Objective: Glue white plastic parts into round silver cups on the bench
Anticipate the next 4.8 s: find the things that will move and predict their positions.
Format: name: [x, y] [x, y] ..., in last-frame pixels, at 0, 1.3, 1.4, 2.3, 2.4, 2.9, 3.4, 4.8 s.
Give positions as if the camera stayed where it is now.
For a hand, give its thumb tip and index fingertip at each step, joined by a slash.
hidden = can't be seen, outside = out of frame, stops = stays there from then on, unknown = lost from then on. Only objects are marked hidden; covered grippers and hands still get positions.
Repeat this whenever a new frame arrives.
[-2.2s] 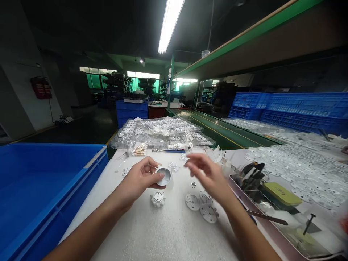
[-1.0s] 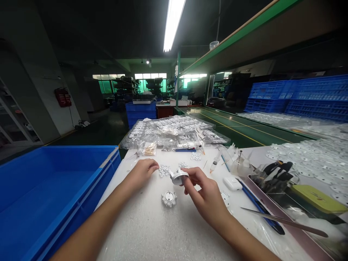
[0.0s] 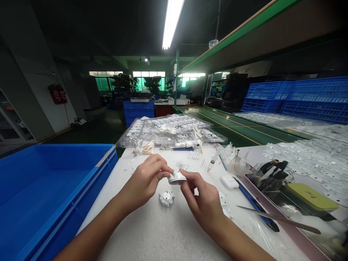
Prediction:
round silver cup: [177, 178] [163, 163] [161, 161] [174, 179] [175, 181] [176, 182] [175, 182] [161, 167]
translucent glue bottle: [176, 184] [176, 184] [176, 184] [221, 178] [218, 180] [210, 180] [209, 180] [181, 185]
left hand: [169, 171]/[175, 176] [162, 167]/[159, 164] [161, 164]/[156, 161] [174, 179]/[166, 177] [175, 180]/[167, 177] [177, 181]/[168, 178] [176, 181]/[167, 178] [162, 167]/[155, 166]
right hand: [185, 180]/[181, 173] [182, 172]/[188, 156] [178, 178]/[181, 166] [218, 174]/[222, 167] [218, 176]/[221, 170] [208, 176]/[211, 171] [209, 175]/[212, 171] [241, 154]/[242, 150]

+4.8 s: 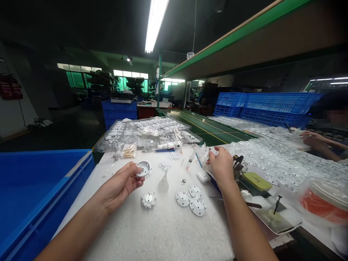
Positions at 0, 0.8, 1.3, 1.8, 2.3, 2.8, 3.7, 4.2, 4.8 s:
round silver cup: [143, 169] [150, 175] [153, 178] [151, 177] [152, 178] [146, 169] [163, 186] [161, 190] [162, 214]
thin metal applicator rod: [209, 154] [177, 159] [169, 169] [210, 155] [216, 152] [213, 153] [210, 154] stops
left hand: [144, 169]/[137, 168] [151, 174]/[143, 175] [153, 178]/[145, 177] [152, 176]/[144, 175] [151, 177]/[146, 175] [150, 171]/[142, 169] [167, 194]/[167, 173] [159, 201]/[161, 170] [174, 154]/[173, 154]
right hand: [212, 152]/[213, 148] [196, 164]/[195, 161] [180, 169]/[177, 166] [220, 156]/[217, 152] [225, 149]/[224, 147] [199, 154]/[200, 144] [172, 186]/[167, 178] [169, 186]/[167, 180] [175, 212]/[169, 202]

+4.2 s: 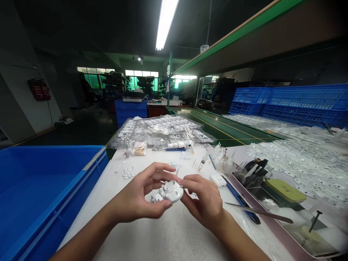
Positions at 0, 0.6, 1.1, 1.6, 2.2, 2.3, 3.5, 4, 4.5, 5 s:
round silver cup: [172, 191] [174, 217] [169, 220] [168, 218] [168, 212] [168, 212] [172, 207] [167, 216] [167, 213] [165, 198]
left hand: [170, 203]/[172, 171] [185, 154]/[183, 154] [188, 166]/[183, 165] [189, 160]/[187, 158] [192, 156]/[190, 157] [189, 156]/[187, 157] [195, 162]/[192, 160] [182, 156]/[178, 154] [170, 159]/[167, 157] [163, 157]/[160, 158]
right hand: [181, 188]/[179, 182] [187, 217]/[180, 205] [181, 215]/[177, 210] [176, 211]/[175, 206] [176, 209]/[174, 203] [177, 208]/[174, 204] [180, 204]/[177, 199] [175, 207]/[173, 204] [177, 208]/[174, 207] [175, 193]/[175, 200]

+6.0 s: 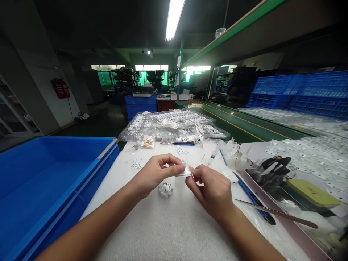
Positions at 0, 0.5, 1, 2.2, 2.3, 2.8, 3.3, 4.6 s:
round silver cup: [184, 172] [181, 173] [175, 164] [179, 172] [179, 173] [179, 173] [178, 171] [172, 164]
translucent glue bottle: [181, 177] [181, 177] [181, 177] [218, 171] [216, 172] [216, 172] [222, 172] [181, 178]
left hand: [185, 165]/[182, 168] [184, 182]/[184, 172] [170, 166]/[171, 167] [181, 172]/[173, 167] [181, 173]/[174, 168] [180, 172]/[172, 168] [179, 171]/[171, 167] [174, 164]/[165, 161]
right hand: [190, 173]/[192, 179] [189, 173]/[193, 181] [184, 169]/[193, 171] [216, 165]/[217, 162] [215, 166]/[217, 162] [214, 165]/[216, 164] [223, 164]/[224, 161] [236, 151]/[249, 142]

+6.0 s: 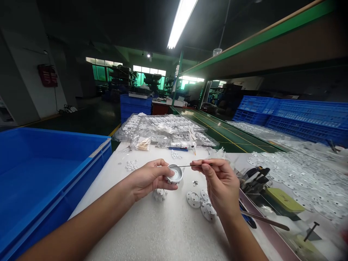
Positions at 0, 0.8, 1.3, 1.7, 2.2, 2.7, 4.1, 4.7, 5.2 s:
round silver cup: [174, 173] [172, 170] [171, 170] [172, 170] [172, 170] [170, 167] [167, 165] [168, 167] [163, 159]
thin metal applicator rod: [189, 166] [237, 159] [235, 159] stops
small syringe with orange tip: [206, 162] [206, 162] [206, 162] [206, 162] [205, 164] [209, 143] [189, 161] stops
small wooden stick: [195, 164] [195, 164] [195, 164] [195, 164] [195, 164] [195, 164] hidden hidden [198, 154]
left hand: [175, 172]/[168, 168] [174, 170]/[163, 166] [173, 169]/[164, 165] [173, 169]/[165, 165] [173, 170]/[165, 165] [172, 166]/[165, 163] [170, 166]/[161, 161] [171, 167]/[163, 162] [164, 159]/[157, 156]
right hand: [205, 164]/[205, 162] [248, 154]/[248, 154] [228, 151]/[234, 149] [201, 162]/[209, 158] [202, 162]/[207, 165] [201, 144]/[204, 147] [207, 163]/[211, 164] [203, 164]/[207, 164] [202, 152]/[199, 153]

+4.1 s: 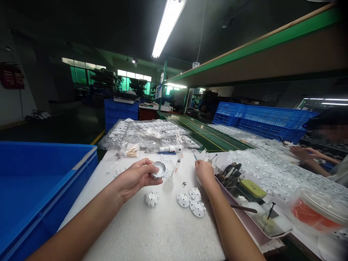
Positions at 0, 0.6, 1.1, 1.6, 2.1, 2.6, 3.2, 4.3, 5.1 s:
round silver cup: [158, 170] [159, 171] [154, 164] [131, 149] [123, 147] [128, 149] [129, 150] [134, 150] [134, 151]
small wooden stick: hidden hidden [185, 156] [177, 140] hidden hidden hidden hidden hidden
left hand: [161, 169]/[153, 166] [162, 171]/[155, 167] [155, 163]/[148, 161] [130, 147]/[126, 148] [125, 146]/[119, 147] [130, 148]/[122, 147] [131, 149]/[123, 149] [136, 150]/[129, 148] [137, 149]/[129, 149]
right hand: [193, 164]/[197, 165] [190, 165]/[193, 164] [188, 154]/[186, 155] [185, 141]/[183, 140] [143, 148]/[142, 144] [138, 152]/[141, 152] [215, 142]/[220, 139] [202, 165]/[199, 165] [189, 159]/[189, 158]

